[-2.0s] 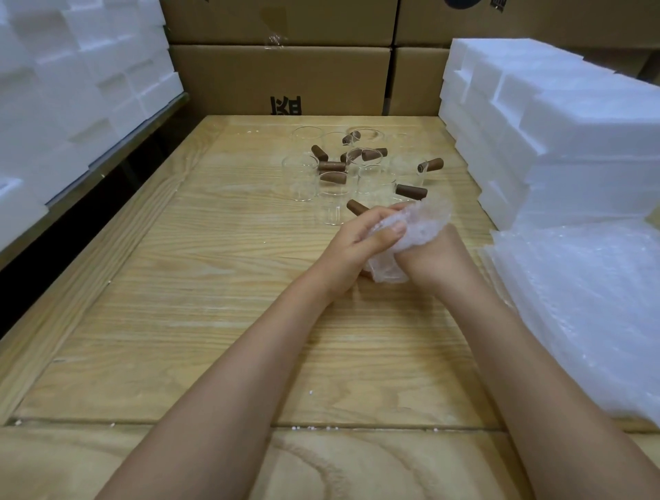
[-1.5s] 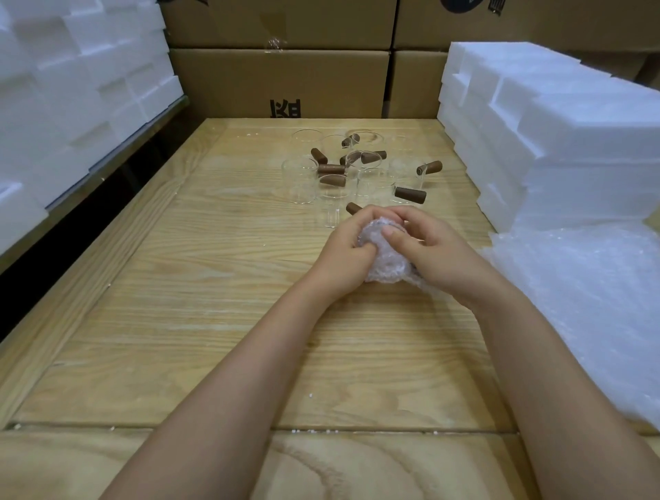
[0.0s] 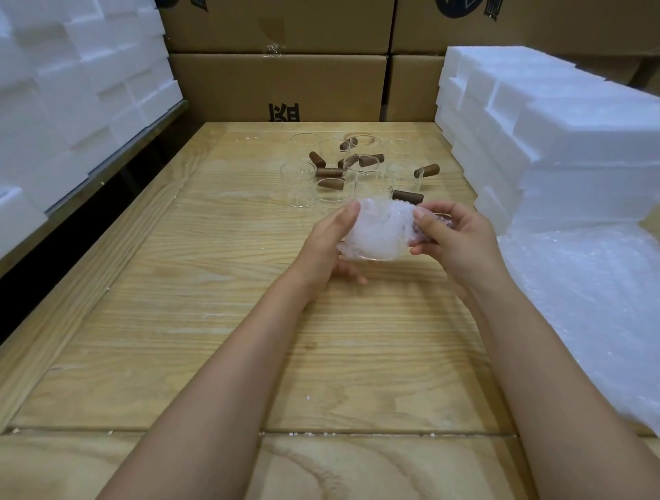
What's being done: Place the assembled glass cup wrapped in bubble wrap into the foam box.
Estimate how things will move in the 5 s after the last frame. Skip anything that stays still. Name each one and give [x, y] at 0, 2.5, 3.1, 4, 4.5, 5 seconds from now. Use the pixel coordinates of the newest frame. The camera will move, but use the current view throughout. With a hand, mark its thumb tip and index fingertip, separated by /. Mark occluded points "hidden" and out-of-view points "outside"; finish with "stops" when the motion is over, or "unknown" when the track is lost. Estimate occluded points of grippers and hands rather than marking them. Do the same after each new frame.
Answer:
bubble-wrapped glass cup with wooden handle: [379, 230] [364, 247] stops
white foam box base: [594, 137] hidden [236, 200] [327, 293] [358, 305] [364, 312]
white foam box lid: [585, 181] hidden [237, 241] [227, 224] stops

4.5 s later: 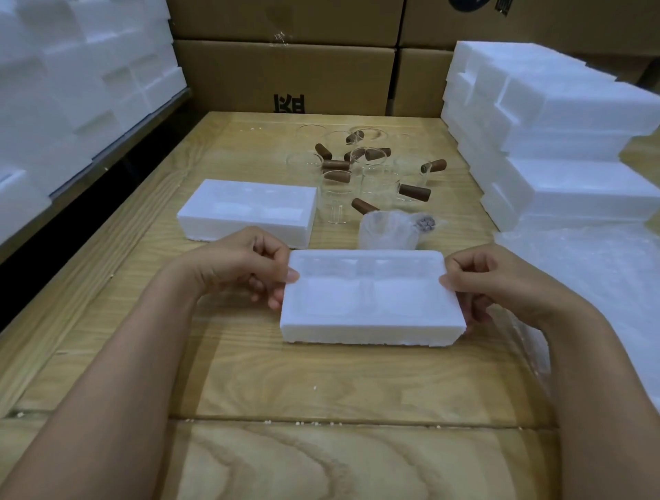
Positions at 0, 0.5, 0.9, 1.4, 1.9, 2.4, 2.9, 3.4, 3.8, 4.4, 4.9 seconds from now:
bubble-wrapped glass cup with wooden handle: [390, 232] [390, 232] [389, 232] [366, 197] [365, 198] [355, 210] [349, 237] [342, 283] [343, 258] [345, 250] [342, 249]
white foam box base: [369, 296] [374, 303] [374, 303] [374, 303] [374, 303] [374, 303] [374, 303] [378, 313] [374, 284] [375, 275] [369, 279]
left hand: [300, 282]/[273, 282] [331, 218]/[335, 213] [358, 243]/[375, 224] [352, 237]/[346, 165] [359, 234]/[343, 154] [321, 205]/[337, 204] [314, 270]/[328, 216] [306, 302]/[315, 272] [312, 273]/[319, 252] [321, 264]/[325, 242] [183, 177]/[159, 172]
right hand: [436, 279]/[466, 295] [443, 204]/[428, 196] [422, 228]/[412, 215] [402, 218]/[406, 199] [414, 180]/[411, 186] [404, 184]/[408, 211] [398, 232]/[404, 229] [387, 279]/[393, 262] [382, 259]/[397, 247] [383, 260]/[395, 250] [413, 178]/[404, 201]

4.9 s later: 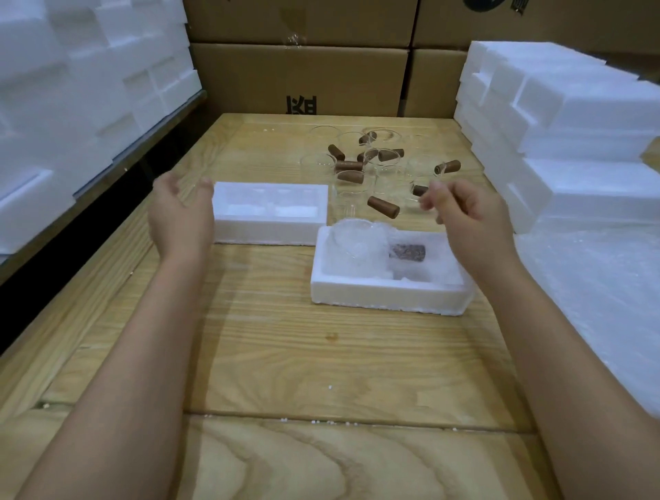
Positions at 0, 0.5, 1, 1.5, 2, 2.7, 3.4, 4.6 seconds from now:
white foam box base: [392, 272] [392, 272] [392, 272] [392, 272] [394, 296] [391, 296] [387, 281] [230, 225]
white foam box lid: [266, 212] [263, 210] [328, 133] [402, 231] [401, 241] [399, 243] [393, 233] [223, 183]
left hand: [201, 177]/[178, 173] [203, 190]/[214, 213] [254, 171]/[245, 128] [324, 211]/[331, 183] [329, 219]/[338, 199] [344, 284]/[342, 214] [331, 288]/[326, 192] [176, 177]/[167, 156]
right hand: [430, 179]/[420, 202] [304, 171]/[331, 201] [433, 93]/[399, 118] [468, 223]/[468, 210] [454, 255]/[469, 232] [458, 261]/[458, 229] [423, 302]/[461, 204] [268, 228]/[282, 159]

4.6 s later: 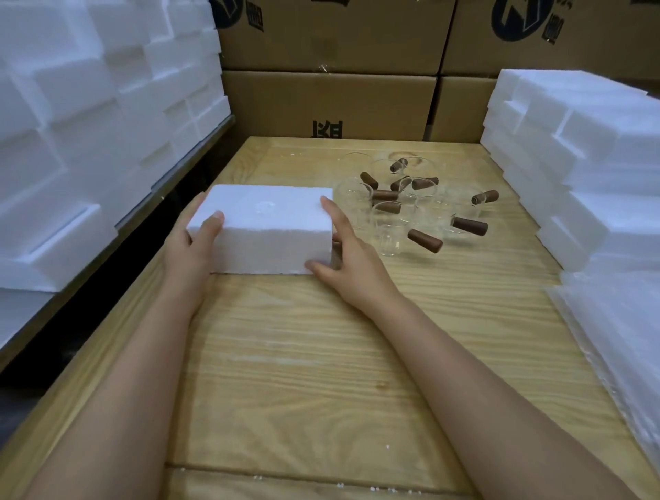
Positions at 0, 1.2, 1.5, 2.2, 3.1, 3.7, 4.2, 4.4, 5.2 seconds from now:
white foam box base: [268, 258] [287, 173] stops
white foam box lid: [265, 218] [289, 143] stops
clear glass cup with wooden handle: [388, 232] [388, 232] [388, 232] [388, 232] [402, 235] [411, 227] [417, 222] [419, 224] [411, 237]
left hand: [218, 211]/[208, 188] [247, 132]/[225, 122] [259, 167]/[251, 148] [387, 230]/[354, 202] [428, 259]/[387, 215] [450, 259]/[404, 199] [440, 245]/[406, 208] [423, 226]/[403, 212] [438, 266]/[408, 217]
right hand: [306, 262]/[324, 193] [306, 228]/[335, 183] [320, 237]/[320, 221] [444, 232]/[453, 234] [464, 228]/[448, 228] [470, 214]/[458, 220] [477, 207]/[462, 233] [479, 207]/[465, 234] [448, 213]/[467, 207]

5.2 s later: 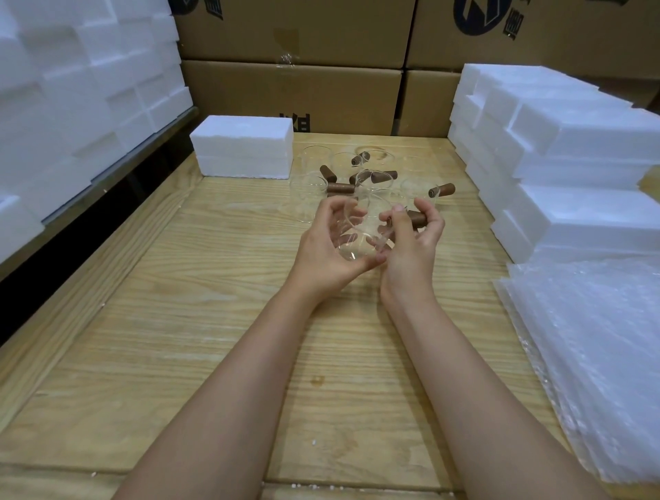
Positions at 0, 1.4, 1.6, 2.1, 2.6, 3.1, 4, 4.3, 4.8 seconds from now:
clear glass cup with wooden handle: [360, 229] [358, 229] [358, 228] [354, 222] [367, 212] [369, 221] [363, 223] [352, 217] [364, 224]
left hand: [384, 258]/[355, 209] [377, 254]/[354, 200] [373, 257]/[355, 201] [383, 253]/[353, 199] [397, 256]/[356, 168] [399, 251]/[369, 190] [376, 248]/[357, 203] [377, 239]/[348, 202] [386, 246]/[356, 198]
right hand: [394, 205]/[413, 199] [362, 240]/[369, 205] [375, 222]/[372, 205] [404, 199]/[401, 196] [423, 192]/[398, 215] [427, 192]/[401, 223] [335, 231]/[377, 206] [347, 233]/[366, 202] [383, 201]/[382, 223]

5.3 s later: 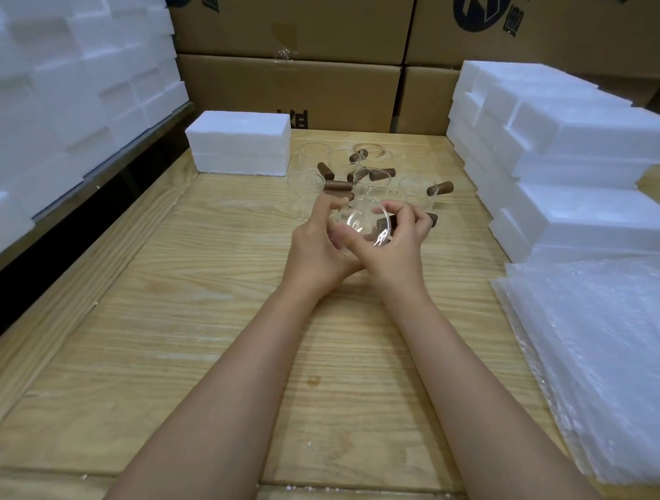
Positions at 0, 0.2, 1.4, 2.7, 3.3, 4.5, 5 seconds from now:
clear glass cup with wooden handle: [363, 224] [365, 225] [349, 222] [356, 212] [355, 210] [362, 199] [381, 199]
left hand: [373, 243]/[348, 206] [368, 241]/[346, 204] [379, 237]/[338, 205] [335, 205]/[348, 190] [337, 203]/[357, 199] [355, 216]/[341, 177] [362, 218]/[327, 173]
right hand: [331, 227]/[372, 206] [328, 226]/[369, 204] [335, 226]/[361, 191] [334, 224]/[377, 224] [369, 216]/[369, 222] [389, 205]/[383, 208] [390, 203]/[391, 210]

